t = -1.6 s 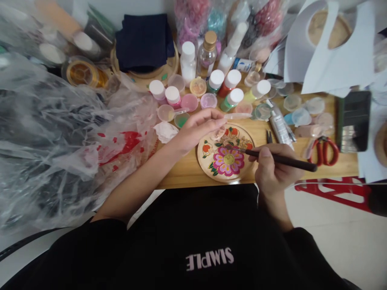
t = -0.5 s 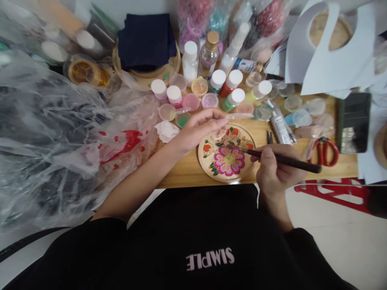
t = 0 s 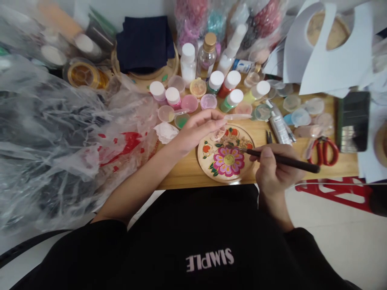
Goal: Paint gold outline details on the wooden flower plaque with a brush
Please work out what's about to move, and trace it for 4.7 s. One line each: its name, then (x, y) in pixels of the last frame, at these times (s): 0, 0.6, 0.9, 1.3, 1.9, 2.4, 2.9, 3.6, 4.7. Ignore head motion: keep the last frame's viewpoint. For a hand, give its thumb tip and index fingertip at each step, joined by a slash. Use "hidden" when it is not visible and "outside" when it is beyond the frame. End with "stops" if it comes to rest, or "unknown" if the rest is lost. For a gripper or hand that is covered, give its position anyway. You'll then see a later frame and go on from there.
dark-handled paint brush: (276, 158) (276, 158) (275, 156) (276, 158) (276, 159) (277, 158) (277, 159) (277, 158) (301, 156)
right hand: (262, 149)/(254, 152) (261, 148)/(254, 152) (260, 148)/(253, 151) (261, 149)/(253, 152) (261, 149)/(253, 152) (262, 149)/(254, 152) (261, 150)/(254, 153) (262, 149)/(255, 151) (299, 145)/(283, 149)

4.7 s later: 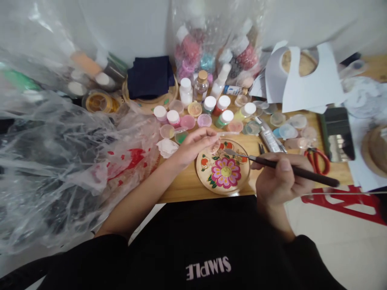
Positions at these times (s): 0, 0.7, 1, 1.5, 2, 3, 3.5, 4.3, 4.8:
dark-handled paint brush: (284, 168) (258, 148) (260, 147) (277, 165) (269, 166) (268, 172) (266, 172) (262, 177) (264, 178)
right hand: (281, 159)/(269, 162) (250, 140)/(242, 146) (254, 139)/(246, 146) (267, 156)/(261, 161) (259, 158)/(254, 163) (257, 161)/(249, 164) (251, 164)/(246, 165) (248, 171)/(246, 170) (251, 170)/(248, 170)

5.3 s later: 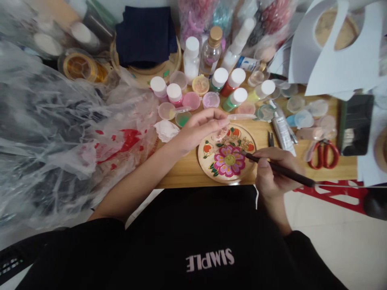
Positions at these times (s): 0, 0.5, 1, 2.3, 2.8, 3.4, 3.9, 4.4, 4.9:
dark-handled paint brush: (274, 167) (276, 167) (275, 167) (274, 165) (275, 165) (279, 165) (281, 165) (283, 162) (280, 157)
right hand: (258, 158)/(254, 158) (261, 157)/(256, 156) (258, 157)/(254, 158) (258, 156)/(254, 156) (258, 156)/(253, 155) (264, 155)/(260, 156) (267, 157)/(262, 154) (271, 152)/(262, 153) (268, 146)/(262, 150)

